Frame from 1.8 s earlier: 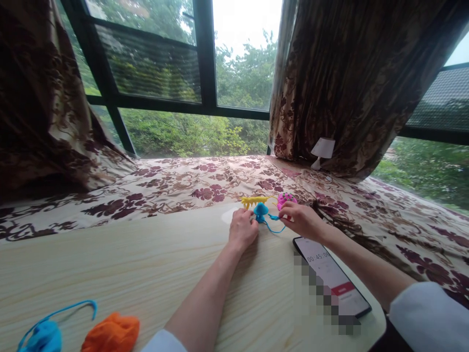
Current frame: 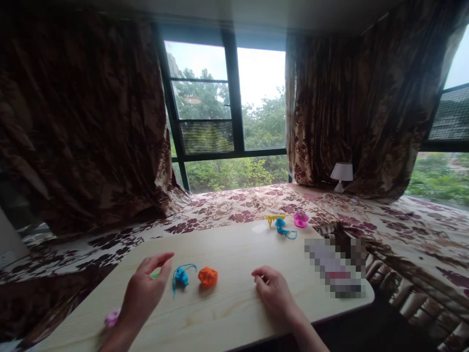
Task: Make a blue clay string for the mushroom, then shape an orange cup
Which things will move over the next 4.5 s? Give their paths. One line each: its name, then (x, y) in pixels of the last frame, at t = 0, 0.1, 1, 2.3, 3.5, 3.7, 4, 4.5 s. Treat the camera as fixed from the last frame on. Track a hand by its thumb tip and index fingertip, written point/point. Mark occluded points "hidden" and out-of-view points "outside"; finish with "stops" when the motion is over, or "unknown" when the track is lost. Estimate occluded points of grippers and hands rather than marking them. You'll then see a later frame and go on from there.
blue clay lump: (181, 278) (181, 278) hidden (183, 283) (177, 281) (177, 280) (174, 284) (190, 301)
right hand: (259, 277)/(252, 278) (259, 278)/(252, 279) (259, 278)/(252, 279) (277, 220)/(278, 218) (232, 269)/(227, 269) (215, 303)/(207, 302) (194, 310)/(196, 279) (198, 295)/(191, 295)

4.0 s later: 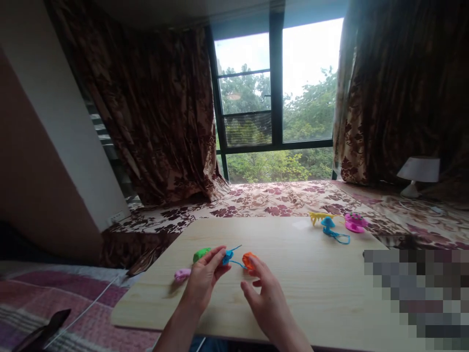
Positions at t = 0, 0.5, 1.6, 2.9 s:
blue clay lump: (227, 257) (244, 276) (223, 251) (236, 252)
orange clay lump: (248, 261) (248, 261) hidden (273, 284)
left hand: (226, 254)/(226, 249) (243, 268)/(247, 262) (231, 247)/(229, 244) (278, 261)/(280, 265)
right hand: (246, 286)/(247, 258) (250, 274)/(244, 271) (245, 265)/(242, 256) (287, 263)/(280, 247)

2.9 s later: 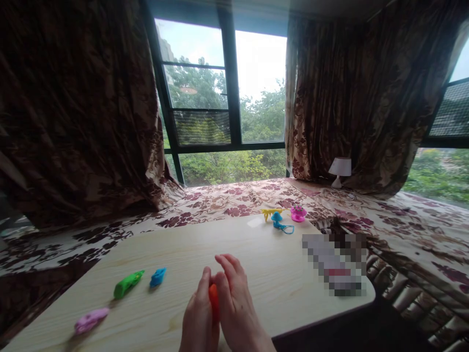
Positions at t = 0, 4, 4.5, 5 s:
orange clay lump: (214, 299) hidden (266, 266) hidden
right hand: (224, 273)/(219, 257) (347, 266)/(340, 264) (267, 265)/(264, 258) (248, 266)/(241, 264)

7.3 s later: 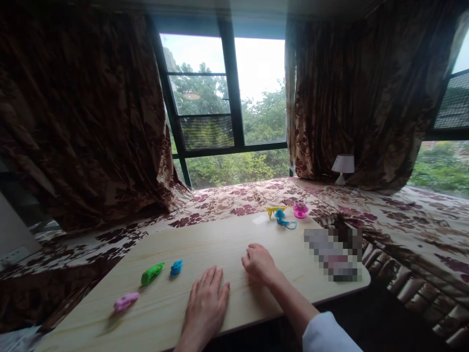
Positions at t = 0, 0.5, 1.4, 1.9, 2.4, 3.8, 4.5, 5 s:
left hand: (226, 286)/(223, 272) (226, 287)/(223, 272) (226, 287)/(223, 272) (223, 283)/(218, 268) (218, 279)/(215, 266) stops
right hand: (245, 259)/(245, 258) (232, 275)/(233, 263) (261, 281)/(254, 266) (248, 262)/(248, 252) (237, 260)/(238, 252) (255, 267)/(251, 260) (253, 272)/(250, 259) (240, 255)/(240, 247)

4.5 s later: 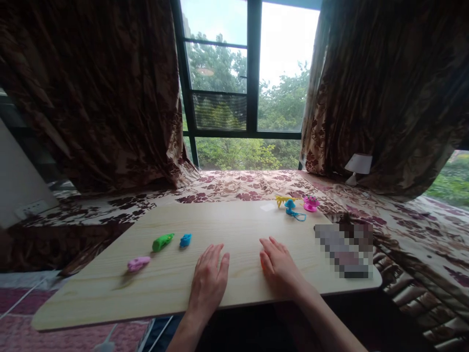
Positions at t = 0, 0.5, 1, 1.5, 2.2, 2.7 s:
left hand: (228, 255)/(224, 244) (227, 256)/(224, 245) (227, 254)/(224, 244) (228, 255)/(224, 244) (220, 254)/(222, 243) (241, 261)/(247, 256)
right hand: (263, 254)/(260, 241) (250, 235)/(250, 228) (239, 245)/(241, 234) (237, 283)/(233, 261) (241, 255)/(241, 241) (268, 278)/(268, 250)

